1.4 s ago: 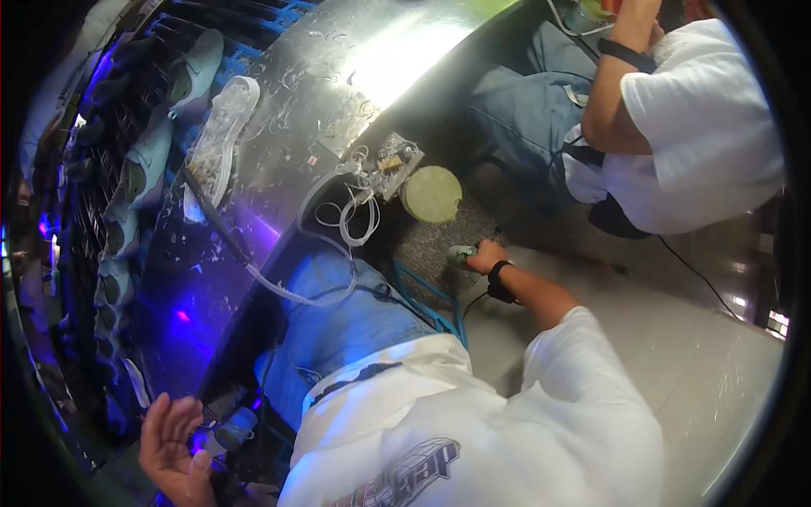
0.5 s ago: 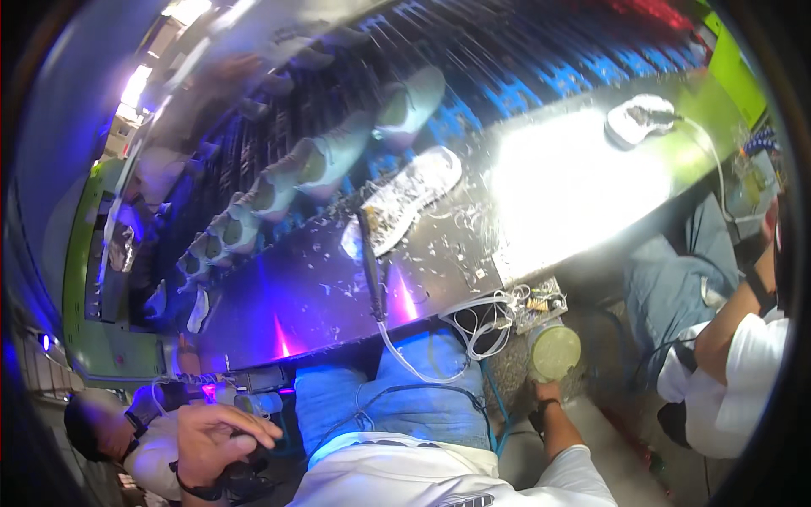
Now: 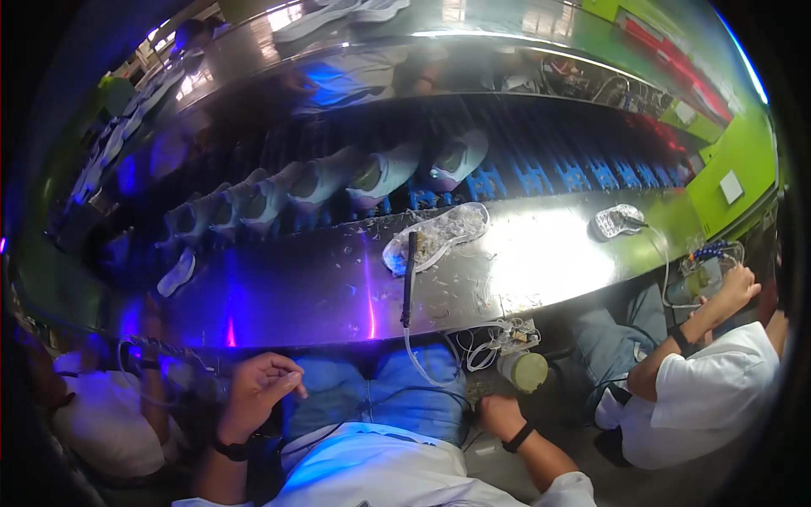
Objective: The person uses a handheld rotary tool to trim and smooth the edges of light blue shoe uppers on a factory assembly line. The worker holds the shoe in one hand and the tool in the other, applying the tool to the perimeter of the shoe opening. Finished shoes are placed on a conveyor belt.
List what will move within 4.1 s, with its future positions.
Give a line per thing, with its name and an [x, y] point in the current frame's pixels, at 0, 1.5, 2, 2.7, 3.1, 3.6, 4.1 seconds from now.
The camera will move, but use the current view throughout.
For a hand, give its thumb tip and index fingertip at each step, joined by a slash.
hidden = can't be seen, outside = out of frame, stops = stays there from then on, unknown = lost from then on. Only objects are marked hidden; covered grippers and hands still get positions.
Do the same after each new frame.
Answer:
black brush tool with hose: [409, 276] [409, 276] [409, 276] [415, 280] [312, 326] [293, 334] [290, 338]
light blue shoe upper: hidden [406, 262] [238, 377] [222, 326] [231, 360] [242, 378] [242, 378]
left hand: [295, 377]/[299, 374] [302, 393]/[306, 352] [243, 405]/[221, 355] [254, 341]/[219, 304] [255, 373]/[227, 341] [266, 392]/[234, 373] [263, 396]/[236, 384]
right hand: [474, 412]/[484, 413] [444, 304]/[442, 280] [394, 322]/[407, 306] [410, 294]/[405, 290] [314, 346]/[322, 339] [297, 348]/[305, 346] [295, 349]/[304, 347]

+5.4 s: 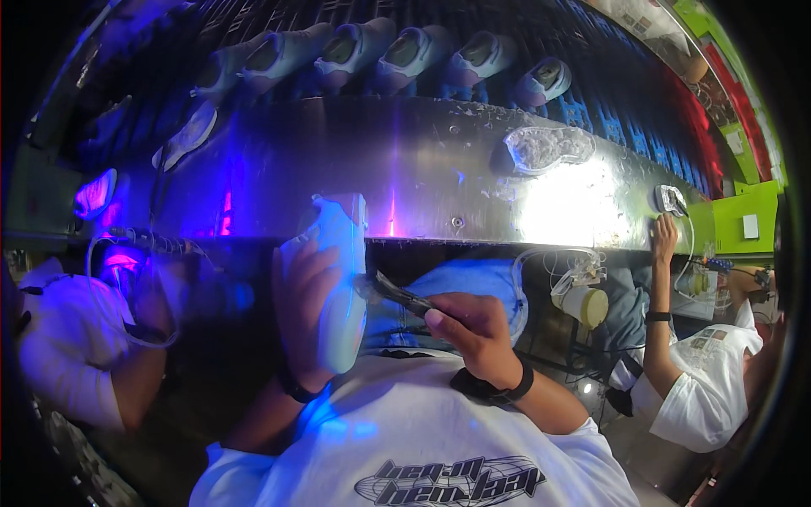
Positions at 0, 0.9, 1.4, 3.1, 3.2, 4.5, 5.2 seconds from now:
black brush tool with hose: [405, 298] [470, 276] [432, 182] [434, 240] [433, 241] [490, 254] [646, 181]
light blue shoe upper: [337, 281] [388, 240] [367, 194] [356, 254] [356, 254] [350, 231] [357, 248]
left hand: [360, 294]/[337, 266] [381, 247]/[381, 191] [370, 220]/[369, 156] [351, 295]/[322, 183] [352, 297]/[325, 183] [298, 206]/[318, 195] [326, 256]/[373, 268]
right hand: [427, 315]/[423, 313] [486, 303]/[483, 278] [473, 224]/[464, 197] [468, 260]/[465, 243] [469, 260]/[468, 243] [543, 271]/[542, 249] [577, 223]/[567, 174]

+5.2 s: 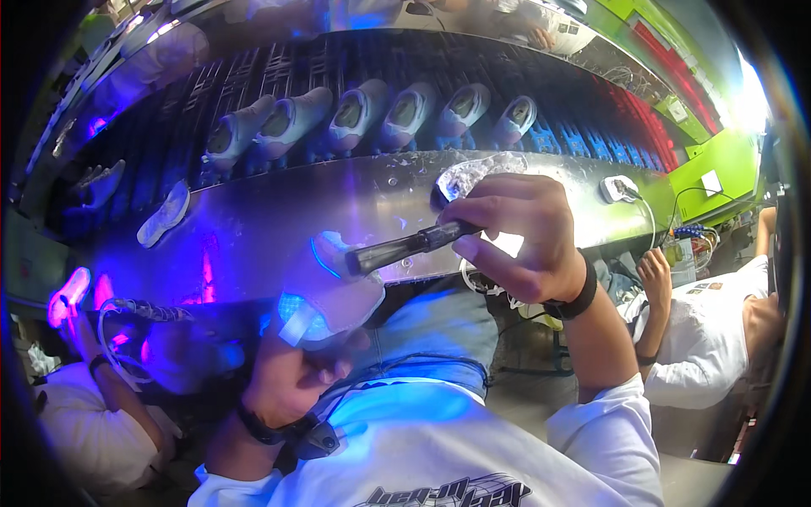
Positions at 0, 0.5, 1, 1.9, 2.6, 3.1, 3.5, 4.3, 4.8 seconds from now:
black brush tool with hose: [405, 246] [406, 258] [436, 265] [575, 260] [577, 263] [563, 294] [477, 291] [360, 265] [358, 306]
light blue shoe upper: [329, 292] [328, 305] [330, 297] [573, 124] [585, 129] stops
light blue shoe upper: [464, 109] [464, 109] [464, 109] hidden [472, 110] [461, 119] [273, 242] [311, 326] [311, 328]
left hand: [306, 300]/[343, 304] [313, 315]/[349, 316] [313, 309]/[357, 321] [578, 129]/[563, 93] [490, 110]/[480, 98] [461, 105]/[462, 104] [261, 244]/[261, 214] [332, 335]/[305, 306] [330, 338]/[301, 313]
right hand: [466, 249]/[452, 217] [460, 264]/[443, 231] [470, 274]/[461, 256] [574, 280]/[566, 283] [580, 286]/[567, 286] [571, 326]/[557, 313] [497, 337]/[483, 315] [377, 276]/[377, 280] [375, 315]/[373, 314]

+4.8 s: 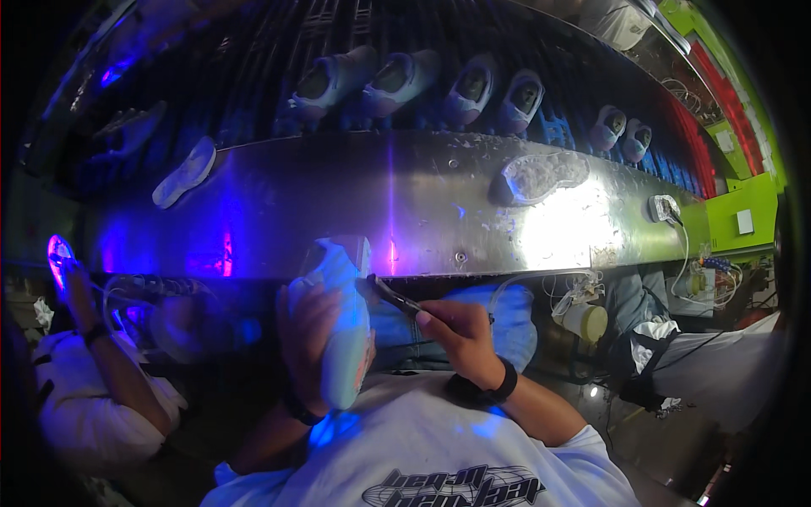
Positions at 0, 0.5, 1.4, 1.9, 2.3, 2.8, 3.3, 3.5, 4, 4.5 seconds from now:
black brush tool with hose: [399, 299] [402, 309] [474, 317] [454, 252] [410, 245] [400, 255] [438, 258] [448, 299] [457, 318] [488, 352]
light blue shoe upper: [342, 319] [341, 326] [404, 299] [378, 241] [347, 206] [323, 192] [371, 332] [374, 344] [380, 348] [363, 324]
left hand: [364, 333]/[339, 308] [364, 332]/[339, 304] [394, 292]/[381, 239] [382, 267]/[381, 206] [373, 258]/[364, 209] [333, 255]/[308, 173] [372, 349]/[335, 235] [377, 359]/[337, 234] [371, 350]/[347, 258] [334, 281]/[331, 230]
right hand: [419, 312]/[414, 309] [425, 327]/[422, 330] [494, 347]/[492, 327] [489, 276]/[481, 253] [434, 266]/[427, 245] [422, 278]/[420, 265] [476, 290]/[468, 278] [487, 319]/[484, 303] [498, 338]/[494, 321] [536, 370]/[531, 348]

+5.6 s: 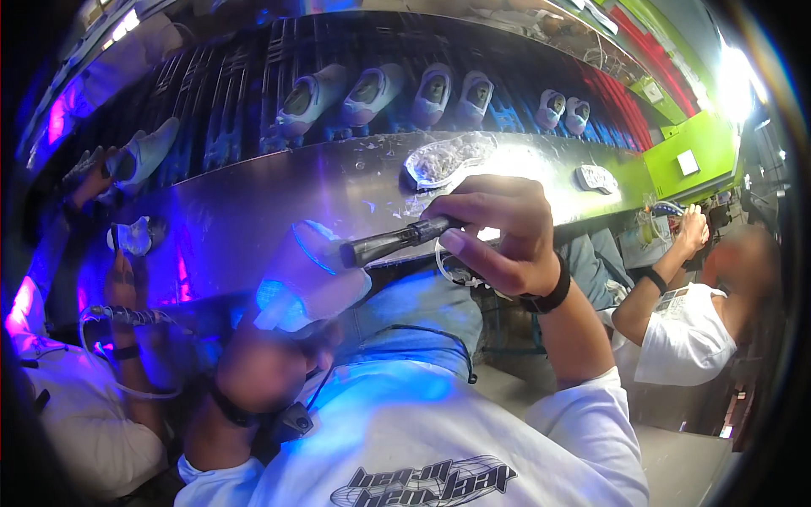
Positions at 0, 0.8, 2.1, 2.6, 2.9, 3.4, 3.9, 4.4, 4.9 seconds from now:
black brush tool with hose: [395, 241] [416, 248] [536, 248] [534, 257] [489, 257] [354, 253] [316, 254] [316, 279] [325, 315]
light blue shoe upper: [313, 279] [332, 281] [554, 100] [548, 103] stops
light blue shoe upper: [432, 95] [432, 95] hidden [450, 82] [330, 174] [253, 255] [271, 317] stops
left hand: [297, 316]/[324, 288] [323, 317]/[336, 294] [528, 89]/[517, 85] [455, 69]/[448, 71] [290, 154]/[318, 148] [281, 283]/[241, 234] [293, 333]/[262, 305] stops
right hand: [449, 240]/[436, 212] [441, 252]/[430, 245] [538, 263]/[533, 257] [531, 283]/[529, 266] [497, 297]/[488, 275] [372, 276]/[378, 272] [335, 268]/[338, 269] [338, 290]/[339, 282] [346, 326]/[348, 326]

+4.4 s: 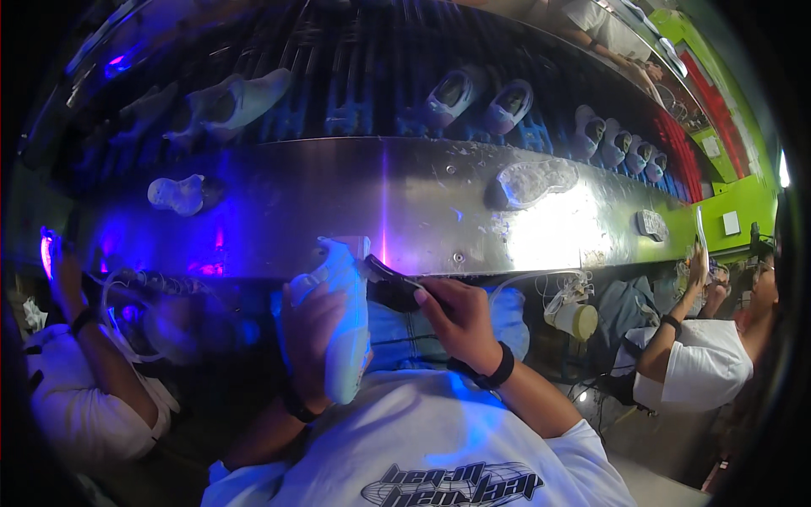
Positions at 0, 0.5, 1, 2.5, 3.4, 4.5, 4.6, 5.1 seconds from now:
black brush tool with hose: [397, 280] [403, 320] [434, 337] [401, 245] [446, 250] [452, 297] [461, 310] [498, 295]
light blue shoe upper: [342, 317] [343, 318] [378, 308] [337, 190] [380, 302] [381, 282] [370, 271] [379, 260]
left hand: [361, 336]/[343, 305] [361, 332]/[342, 301] [395, 315]/[375, 270] [356, 255]/[347, 197] [384, 343]/[347, 232] [363, 305]/[340, 220] [352, 283]/[328, 206] [342, 236]/[345, 199]
right hand: [421, 296]/[420, 288] [428, 335]/[424, 335] [456, 355]/[446, 343] [420, 262]/[416, 247] [478, 277]/[474, 266] [490, 316]/[481, 298] [498, 326]/[489, 309] [544, 317]/[539, 295]

